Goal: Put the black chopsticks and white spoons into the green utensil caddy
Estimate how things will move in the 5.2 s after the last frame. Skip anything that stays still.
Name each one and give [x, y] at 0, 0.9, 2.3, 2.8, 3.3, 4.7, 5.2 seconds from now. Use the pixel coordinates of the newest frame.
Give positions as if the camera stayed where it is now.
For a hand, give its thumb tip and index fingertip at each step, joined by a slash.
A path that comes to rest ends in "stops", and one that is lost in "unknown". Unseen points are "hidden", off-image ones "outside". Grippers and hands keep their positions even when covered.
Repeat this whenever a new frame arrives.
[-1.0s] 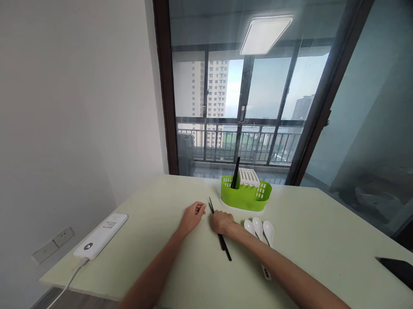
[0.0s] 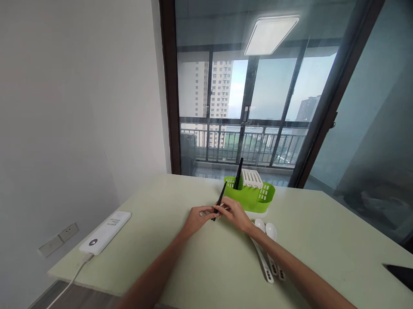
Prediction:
pair of black chopsticks: [219, 201] [216, 201] [237, 172] hidden hidden hidden hidden
white spoon: [261, 257] [261, 257] [261, 257] [261, 257] [246, 248] [222, 169] [228, 175]
left hand: [217, 213]/[219, 214] [217, 213]/[217, 212] [205, 201]/[209, 206] [208, 202]/[211, 207] [210, 204]/[212, 211] [215, 169]/[208, 168] [235, 176]/[226, 176]
right hand: [216, 205]/[217, 210] [217, 179]/[223, 187] [235, 157]/[235, 156] [262, 226]/[268, 230] [244, 247]/[248, 252] [307, 239]/[311, 256] [289, 255]/[289, 264]

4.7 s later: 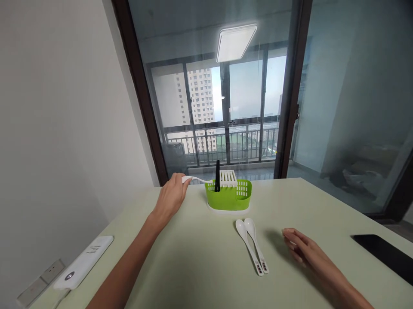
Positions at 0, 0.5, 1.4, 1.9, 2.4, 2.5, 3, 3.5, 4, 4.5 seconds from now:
white spoon: [196, 179] [203, 183] [216, 189] stops
white spoon: [248, 245] [248, 245] [248, 245] [246, 248] [205, 175] [200, 167] [210, 182] [208, 186] stops
left hand: [191, 180]/[187, 179] [216, 182]/[209, 183] [230, 210]/[226, 207] [241, 224]/[241, 224] [197, 162]/[199, 160] [190, 156]/[194, 153] [205, 181]/[210, 180] [205, 187]/[208, 184] [233, 223]/[229, 217] [252, 222]/[251, 223]
right hand: [285, 232]/[292, 248] [272, 251]/[276, 260] [273, 249]/[274, 257] [274, 250]/[275, 258] stops

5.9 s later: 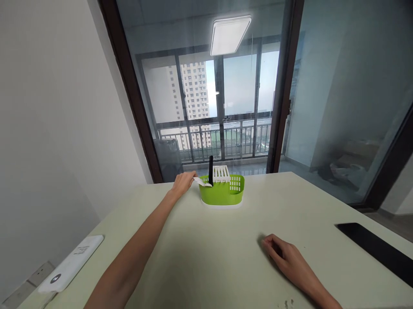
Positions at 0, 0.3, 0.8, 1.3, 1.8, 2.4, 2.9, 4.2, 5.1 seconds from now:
green utensil caddy: [221, 191] [221, 191] [221, 191] [223, 192] [246, 186] [259, 184] stops
white spoon: [198, 180] [197, 179] [234, 172] stops
left hand: [194, 178]/[197, 178] [190, 183]/[194, 176] [176, 210]/[178, 209] [178, 213]/[180, 213] [178, 215]/[180, 215] [178, 216]/[181, 215] [178, 217]/[181, 216] [177, 214]/[178, 212] [180, 217]/[178, 209]
right hand: [264, 243]/[267, 252] [265, 243]/[267, 252] [245, 214]/[241, 198] [238, 206]/[233, 192] [268, 201]/[256, 186] [261, 202]/[269, 191] [259, 203]/[267, 192] [252, 211]/[255, 204] [251, 212]/[255, 204]

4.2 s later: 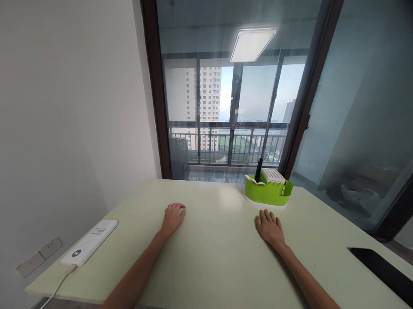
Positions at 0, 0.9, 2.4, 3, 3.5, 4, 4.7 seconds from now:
left hand: [184, 210]/[185, 209] [187, 213]/[185, 205] [195, 215]/[199, 215] [215, 216]/[218, 221] [211, 216]/[213, 224] [202, 212]/[203, 220] [196, 203]/[197, 209]
right hand: [258, 219]/[261, 212] [257, 220]/[261, 213] [284, 207]/[291, 204] [286, 203]/[297, 202] [287, 201]/[296, 203] [294, 210]/[302, 208] [288, 197]/[293, 199]

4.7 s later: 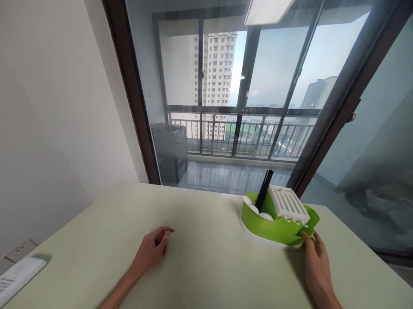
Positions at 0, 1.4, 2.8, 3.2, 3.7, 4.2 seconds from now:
green utensil caddy: [277, 222] [248, 243] [227, 255] [228, 261] stops
bundle of black chopsticks: [263, 191] [263, 191] [214, 209] [199, 205] [152, 193] [81, 303]
left hand: [171, 231]/[174, 234] [177, 231]/[182, 230] [226, 182]/[223, 185] [200, 159]/[198, 164] [145, 159]/[143, 162] [143, 227]/[136, 222]
right hand: [305, 231]/[311, 229] [271, 245]/[277, 231] [260, 249]/[264, 229] [253, 252]/[257, 231] [264, 250]/[268, 237] [264, 251]/[270, 244]

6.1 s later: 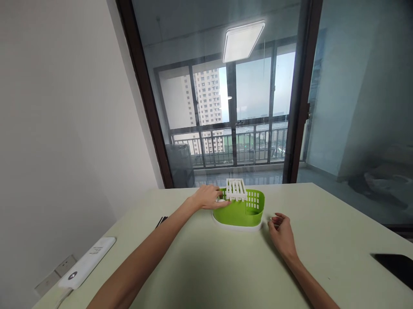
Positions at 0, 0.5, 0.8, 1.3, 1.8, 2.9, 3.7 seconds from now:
white spoon: [221, 201] [222, 201] [221, 200] [221, 197] [220, 193] [218, 174] [185, 209]
white spoon: hidden hidden hidden hidden [216, 194] [213, 174] [180, 207]
white spoon: hidden hidden hidden hidden [212, 195] [205, 175] [168, 210]
left hand: [229, 205]/[222, 201] [229, 204]/[216, 203] [229, 205]/[215, 201] [227, 203]/[216, 195] [222, 182]/[211, 182] [224, 159]/[205, 160] [191, 194]/[176, 194]

